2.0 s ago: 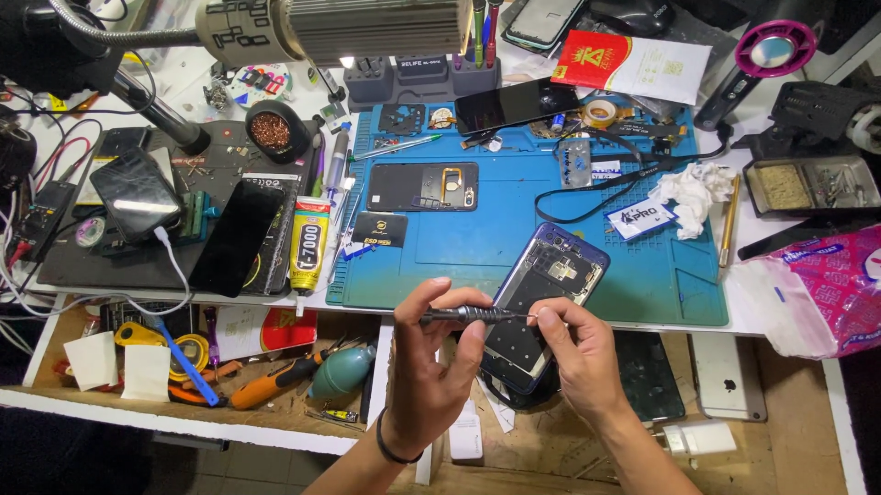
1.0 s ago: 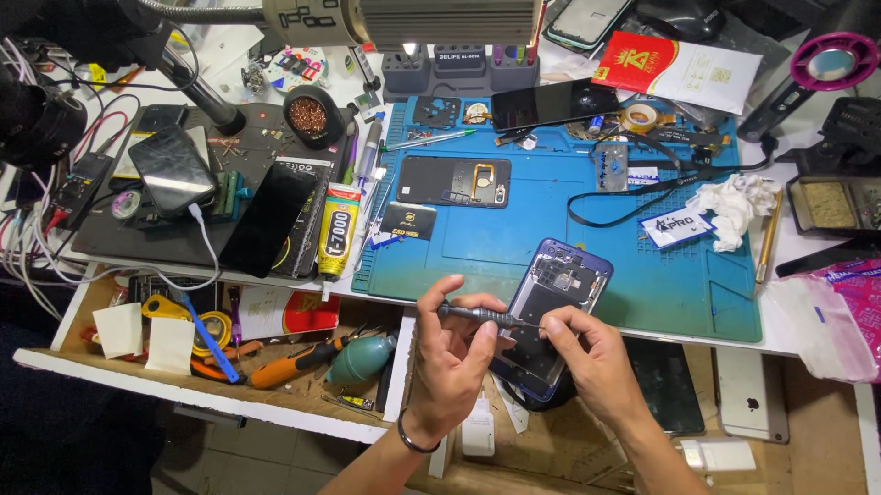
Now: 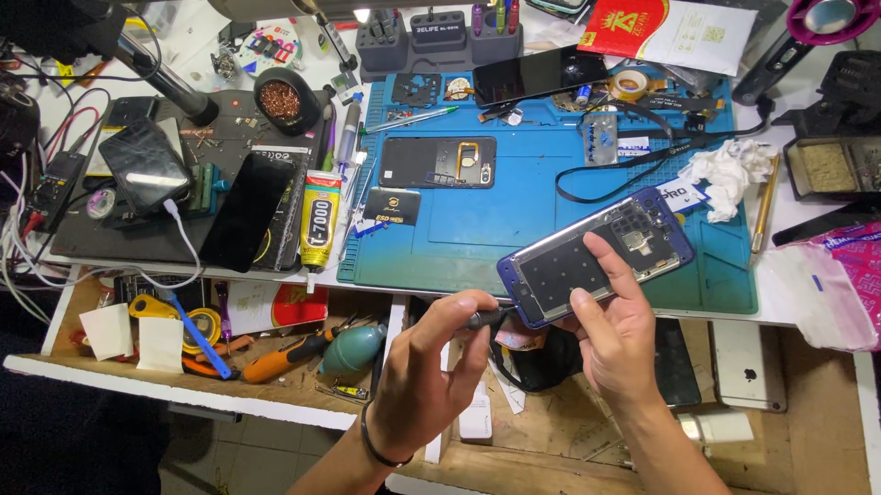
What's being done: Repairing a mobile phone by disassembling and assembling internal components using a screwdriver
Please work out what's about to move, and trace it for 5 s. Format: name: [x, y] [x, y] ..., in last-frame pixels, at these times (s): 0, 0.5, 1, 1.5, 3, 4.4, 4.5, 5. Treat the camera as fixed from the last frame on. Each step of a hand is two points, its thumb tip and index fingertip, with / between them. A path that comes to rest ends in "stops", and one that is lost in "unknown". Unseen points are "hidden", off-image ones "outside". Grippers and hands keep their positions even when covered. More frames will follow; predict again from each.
blue phone with exposed internals: [595, 258] [549, 284] [520, 309] [525, 321] [521, 335] [505, 347] stops
black precision screwdriver: [482, 319] [451, 284] [484, 246] [529, 270] hidden [527, 251] [533, 253] [531, 273]
left hand: [487, 335]/[470, 305] [457, 301]/[429, 267] [490, 261]/[476, 228] [528, 283]/[523, 251] [534, 294]/[551, 274] [564, 261]/[540, 212] [546, 256]/[555, 233] [494, 286]/[558, 253]
right hand: [574, 293]/[588, 238] [542, 321]/[550, 253] [523, 342]/[588, 246] [519, 348]/[603, 254] [512, 358]/[544, 266] [524, 355]/[518, 272] [525, 355]/[515, 277] [519, 357]/[507, 279]

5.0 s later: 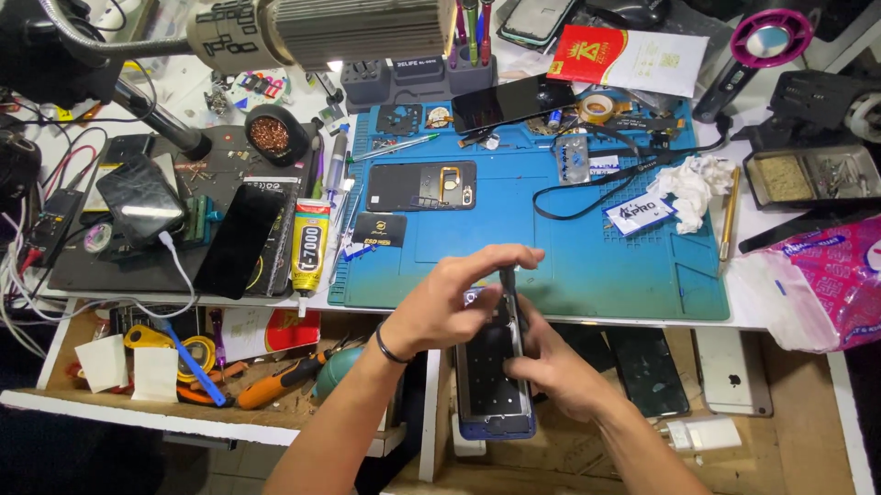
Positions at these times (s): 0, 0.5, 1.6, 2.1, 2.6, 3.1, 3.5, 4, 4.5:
blue phone with exposed internals: [491, 360] [495, 363] [494, 364] [491, 365] [492, 367] [493, 358] [502, 341] [506, 332] [528, 311]
black precision screwdriver: [509, 286] [506, 279] [491, 265] [500, 281] [490, 274] [476, 260] [369, 173] [378, 181] [427, 272]
left hand: [475, 300]/[533, 266] [514, 300]/[528, 255] [511, 266]/[506, 232] [496, 296]/[518, 256] [503, 276]/[506, 246] [494, 274]/[488, 233] [377, 177]/[360, 150] [394, 182]/[381, 159] [418, 273]/[392, 241]
right hand: [505, 368]/[491, 294] [511, 369]/[511, 292] [506, 371]/[496, 288] [505, 371]/[499, 282] [506, 375]/[499, 280] [505, 365]/[506, 276] [514, 344]/[547, 256] [522, 344]/[490, 322] [526, 318]/[511, 308]

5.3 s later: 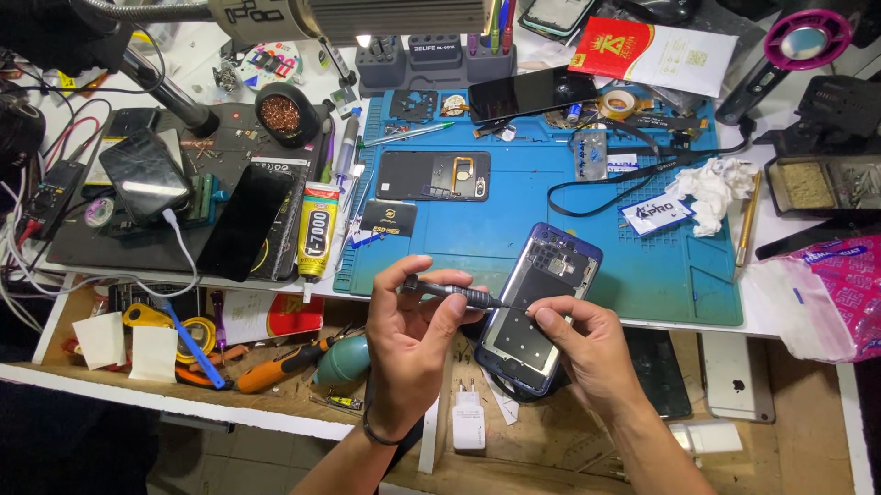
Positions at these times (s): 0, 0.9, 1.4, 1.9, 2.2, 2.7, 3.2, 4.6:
blue phone with exposed internals: [540, 307] [543, 308] [532, 313] [508, 334] [510, 333] [508, 337] [507, 356] [510, 344]
black precision screwdriver: [461, 294] [496, 334] [455, 309] [442, 274] [454, 276] [456, 273] [473, 260] [490, 249]
left hand: [460, 302]/[431, 263] [498, 348]/[484, 328] [458, 325]/[429, 300] [449, 288]/[423, 263] [456, 289]/[440, 265] [461, 286]/[444, 263] [504, 267]/[484, 214] [481, 261]/[517, 226]
right hand: [538, 313]/[532, 311] [548, 312]/[541, 323] [535, 327]/[516, 322] [511, 351]/[574, 253] [511, 348]/[567, 251] [510, 351]/[558, 253] [512, 359]/[525, 278] [515, 345]/[522, 270]

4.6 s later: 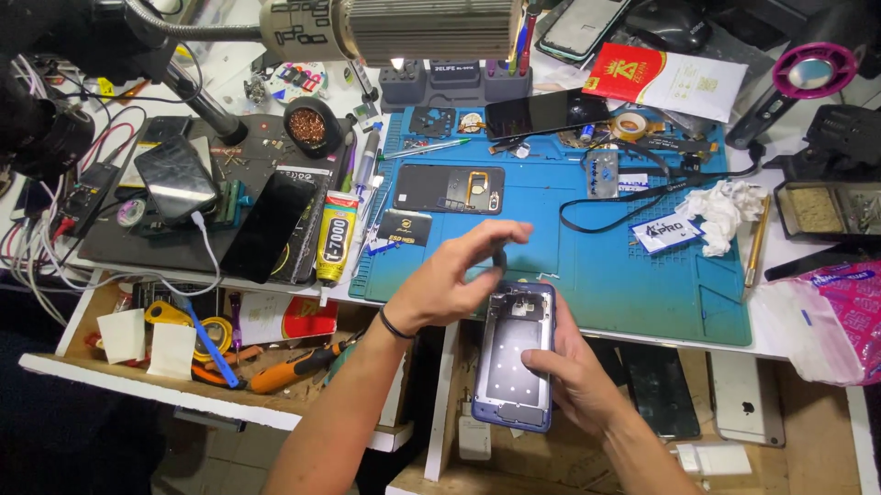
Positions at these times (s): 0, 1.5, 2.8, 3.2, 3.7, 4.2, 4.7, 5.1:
black precision screwdriver: [500, 260] [482, 254] [480, 260] [393, 173] [408, 158] [414, 163] [462, 317] [475, 334]
left hand: [490, 271]/[526, 238] [502, 251]/[492, 208] [489, 256]/[486, 210] [394, 175]/[380, 150] [419, 162]/[413, 137] [418, 161]/[409, 134] [454, 327]/[435, 298] [469, 348]/[457, 317]
right hand: [521, 354]/[530, 282] [514, 357]/[526, 282] [514, 357]/[528, 281] [536, 345]/[581, 261] [540, 350]/[513, 321] [542, 347]/[516, 325] [545, 331]/[523, 334] [526, 339]/[527, 339]

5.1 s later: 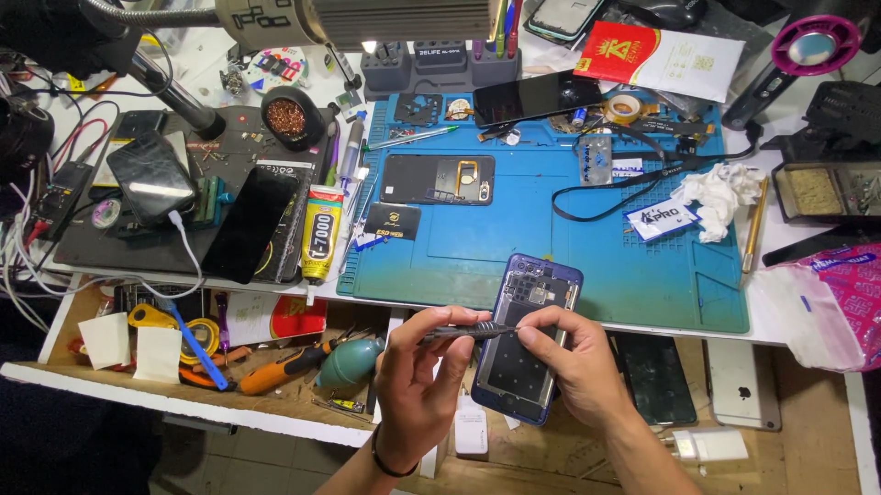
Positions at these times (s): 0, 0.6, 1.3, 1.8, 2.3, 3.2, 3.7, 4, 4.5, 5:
blue phone with exposed internals: [527, 338] [524, 342] [524, 344] [522, 346] [521, 346] [522, 341] [527, 334] [574, 289] [589, 283] [590, 284]
black precision screwdriver: [468, 331] [475, 334] [474, 335] [468, 330] [469, 332] [469, 322] [467, 317] [427, 326] [480, 335] [491, 343]
left hand: [463, 346]/[449, 314] [465, 354]/[449, 322] [465, 357]/[450, 323] [462, 344]/[446, 308] [464, 350]/[450, 317] [468, 332]/[443, 295] [459, 325]/[429, 288] [420, 348]/[380, 318] [467, 359]/[452, 337] [482, 366]/[465, 345]
right hand: [522, 332]/[524, 332] [542, 318]/[524, 342] [537, 321]/[524, 347] [534, 323]/[522, 352] [533, 322]/[520, 350] [529, 317]/[515, 346] [579, 302]/[518, 308] [569, 316]/[590, 255] [580, 310]/[623, 247] [581, 309]/[618, 251]

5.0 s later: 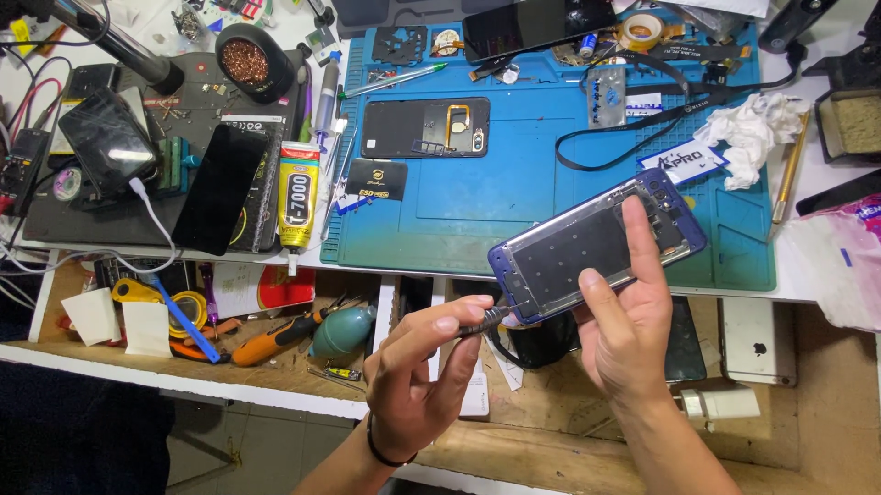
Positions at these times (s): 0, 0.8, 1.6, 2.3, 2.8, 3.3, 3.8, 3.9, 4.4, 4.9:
blue phone with exposed internals: [597, 246] [535, 290] [557, 275] [542, 297] [532, 306] [529, 308] [522, 310] [520, 309] [519, 308] [518, 315]
black precision screwdriver: [480, 322] [436, 288] [439, 337] [442, 286] [458, 261] [460, 260] [488, 216] [488, 211] [498, 223] [486, 213]
left hand: [471, 347]/[449, 326] [427, 310]/[395, 290] [427, 363]/[377, 353] [429, 312]/[395, 296] [455, 284]/[426, 263] [456, 280]/[433, 261] [520, 210]/[501, 166] [509, 210]/[509, 169] [491, 231]/[532, 209] [513, 227]/[507, 175]
right hand: [586, 274]/[631, 206] [543, 307]/[632, 206] [564, 287]/[664, 202] [550, 309]/[640, 207] [539, 319]/[624, 216] [534, 322]/[618, 217] [529, 308]/[536, 236] [525, 307]/[537, 238] [525, 307]/[536, 232] [523, 310]/[535, 239]

